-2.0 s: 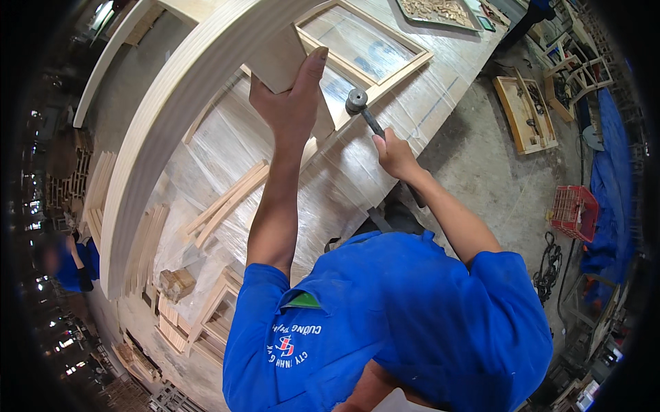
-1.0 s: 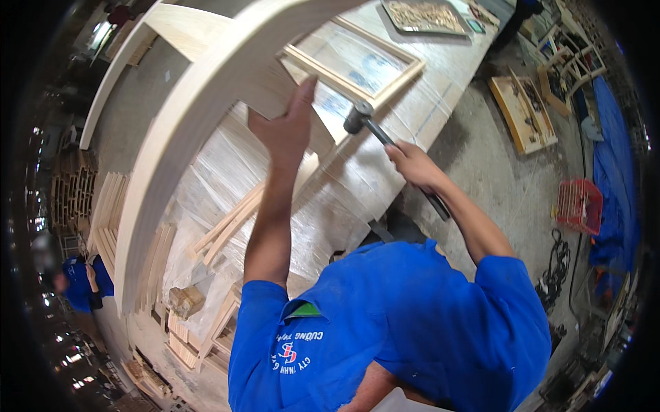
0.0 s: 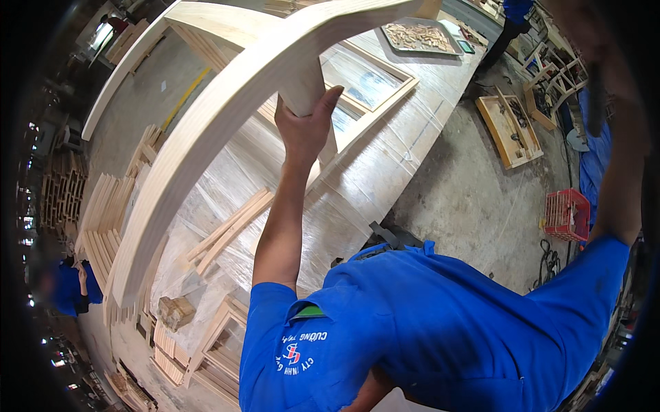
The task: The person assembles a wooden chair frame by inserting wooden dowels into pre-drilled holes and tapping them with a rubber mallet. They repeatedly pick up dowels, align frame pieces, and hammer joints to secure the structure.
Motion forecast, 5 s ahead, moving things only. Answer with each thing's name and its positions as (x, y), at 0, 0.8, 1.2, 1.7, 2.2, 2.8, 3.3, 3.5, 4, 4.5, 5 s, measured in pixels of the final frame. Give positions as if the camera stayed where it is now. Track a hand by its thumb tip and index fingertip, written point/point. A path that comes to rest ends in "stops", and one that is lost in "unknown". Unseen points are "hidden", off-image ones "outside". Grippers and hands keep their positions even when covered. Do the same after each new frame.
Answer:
black rubber mallet: (592, 67) outside (278, 14) outside outside outside outside outside (402, 203) (322, 245) (318, 246)
pair of drilled wooden slats: (229, 231) (229, 231) (229, 231) (229, 231) (229, 231) (229, 231) (229, 231) (229, 231) (233, 226) (224, 226) (296, 217)
left hand: (337, 88)/(314, 87) (347, 95)/(327, 94) (348, 103)/(329, 99) (348, 97)/(328, 94) (358, 101)/(337, 90) (372, 105)/(355, 82) (355, 98)/(330, 76) (359, 113)/(331, 87) (238, 233)/(222, 214) (222, 242)/(211, 224) (283, 258)/(268, 237)
right hand: outside/(450, 37) (494, 30)/(487, 69) (396, 2)/(412, 34) (477, 55)/(474, 74) outside outside unknown

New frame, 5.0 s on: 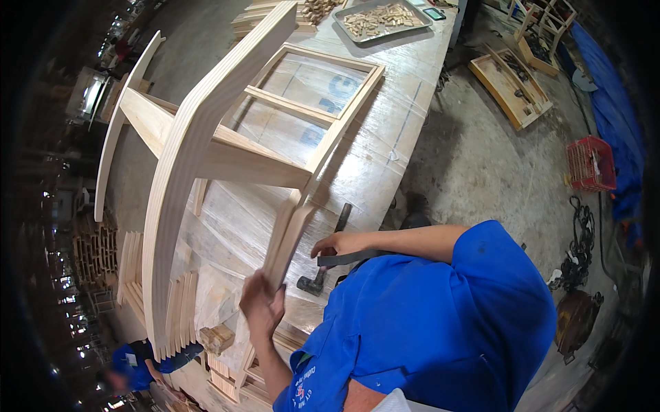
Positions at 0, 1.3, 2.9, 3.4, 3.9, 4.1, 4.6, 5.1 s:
pair of drilled wooden slats: (280, 252) (398, 110) (393, 99) stops
left hand: (281, 288)/(263, 273) (395, 103)/(385, 103) (405, 92)/(384, 84) stops
right hand: (320, 268)/(311, 257) (394, 122)/(401, 125) (380, 32)/(376, 33) (372, 38)/(369, 38) (373, 28)/(368, 27) (368, 28)/(363, 28) (365, 30)/(362, 30) (376, 24)/(376, 26)

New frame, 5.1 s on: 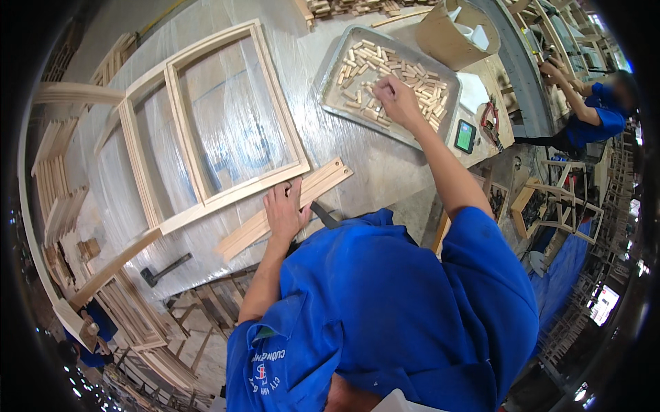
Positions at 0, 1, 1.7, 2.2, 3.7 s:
small wooden dowel: (375, 89) (332, 161) (338, 163) stops
small wooden dowel: hidden hidden (375, 63) (356, 171) (349, 171)
right hand: (376, 91)/(377, 91) (339, 171)/(334, 164) (370, 68)/(373, 65) (363, 172)/(364, 168) (363, 92)/(365, 98)

